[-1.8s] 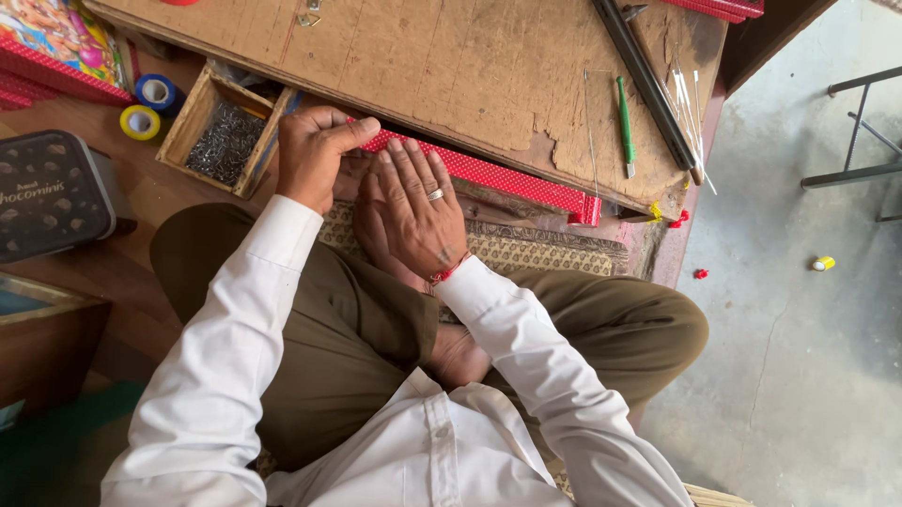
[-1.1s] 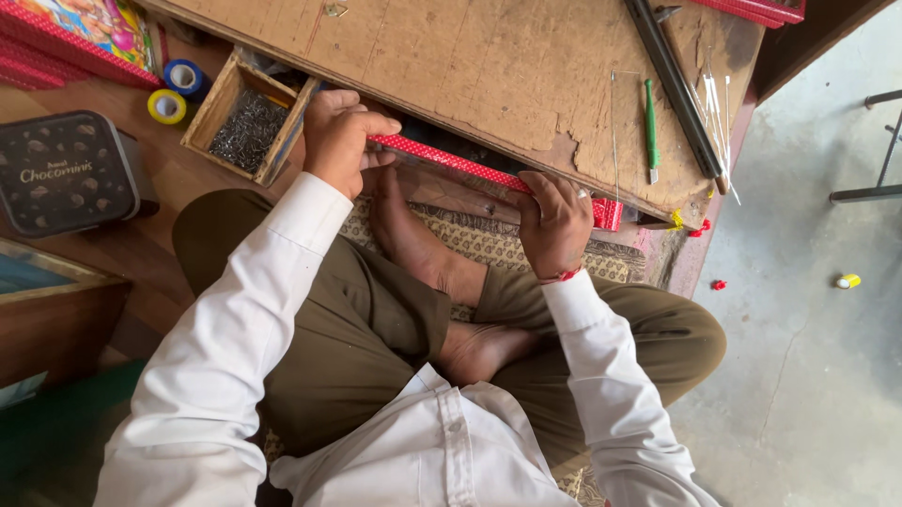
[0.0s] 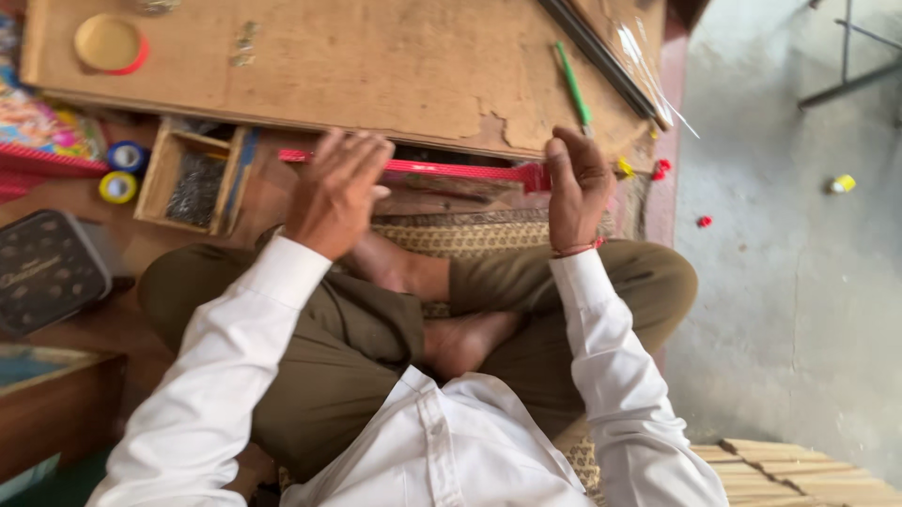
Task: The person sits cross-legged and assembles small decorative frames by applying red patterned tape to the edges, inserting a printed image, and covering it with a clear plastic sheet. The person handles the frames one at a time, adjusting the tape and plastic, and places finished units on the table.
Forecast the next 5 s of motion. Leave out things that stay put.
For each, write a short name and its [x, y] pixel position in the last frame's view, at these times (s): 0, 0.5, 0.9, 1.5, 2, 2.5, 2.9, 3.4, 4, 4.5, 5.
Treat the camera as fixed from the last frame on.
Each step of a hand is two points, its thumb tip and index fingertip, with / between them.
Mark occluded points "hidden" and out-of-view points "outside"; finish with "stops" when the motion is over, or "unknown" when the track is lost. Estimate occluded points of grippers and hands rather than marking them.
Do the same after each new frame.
wooden picture frame with deity print and red tape edging: [416, 179] [400, 173] [401, 169] [403, 171] [404, 60] [406, 80] [415, 72] [418, 81] [417, 81] [417, 94] [421, 96]
roll of red polka-dot tape: [534, 177] [524, 179] [540, 181] [528, 176] [502, 186] [481, 194] [476, 189] [478, 188] [321, 186] stops
left hand: [386, 186]/[387, 149] [521, 188]/[517, 169] [518, 187]/[516, 178] [322, 159]/[307, 136] [330, 120]/[294, 101] [359, 137]/[369, 141] [354, 142]/[365, 157] [474, 224]/[477, 203] [342, 184]/[320, 189] [354, 180]/[338, 160] [349, 167]/[341, 160]
right hand: [546, 149]/[549, 133] [546, 170]/[542, 158] [532, 174]/[539, 155] [495, 170]/[511, 138] [515, 84]/[518, 71] [495, 149]/[481, 153] [500, 145]/[485, 147] [487, 151]/[476, 158] [489, 149]/[480, 154] [491, 187]/[498, 165] [493, 173]/[499, 170]

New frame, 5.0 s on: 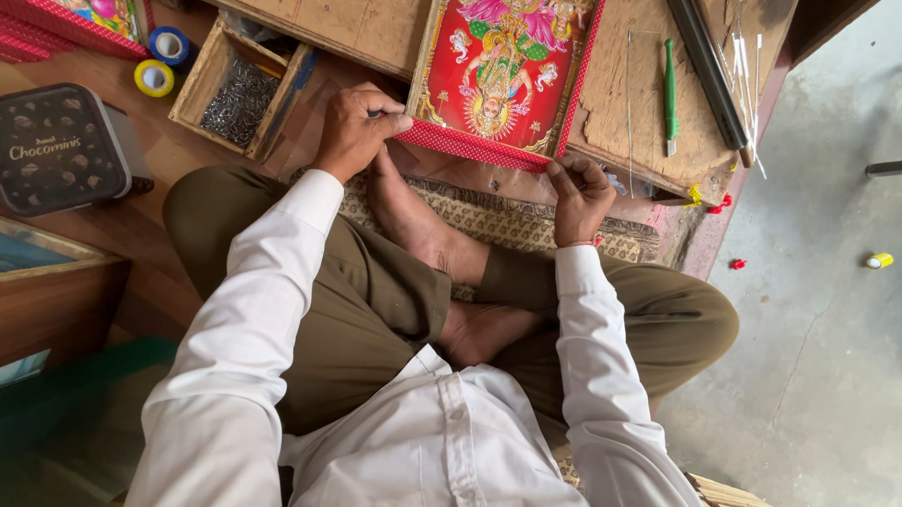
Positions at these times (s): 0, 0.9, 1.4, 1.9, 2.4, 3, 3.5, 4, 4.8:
wooden picture frame with deity print and red tape edging: [505, 63] [501, 56] [505, 42] [525, 62] [524, 92] [479, 130] [516, 141] [522, 140] [506, 128]
roll of red polka-dot tape: [380, 132] [384, 141] [395, 143] [449, 186] hidden hidden hidden [617, 177] [620, 172]
left hand: [408, 121]/[401, 111] [409, 124]/[407, 119] [409, 121]/[410, 121] [456, 144]/[447, 130] [459, 137]/[450, 110] [514, 203]/[518, 172] [531, 111]/[518, 120] [543, 100]/[518, 103] [418, 60]/[413, 62]
right hand: [553, 165]/[561, 163] [558, 151]/[567, 150] [428, 120]/[431, 118] [509, 150]/[513, 130] [609, 207]/[635, 192] [553, 156]/[536, 132] [553, 173]/[563, 132] [602, 118]/[603, 134] [608, 109]/[609, 122]

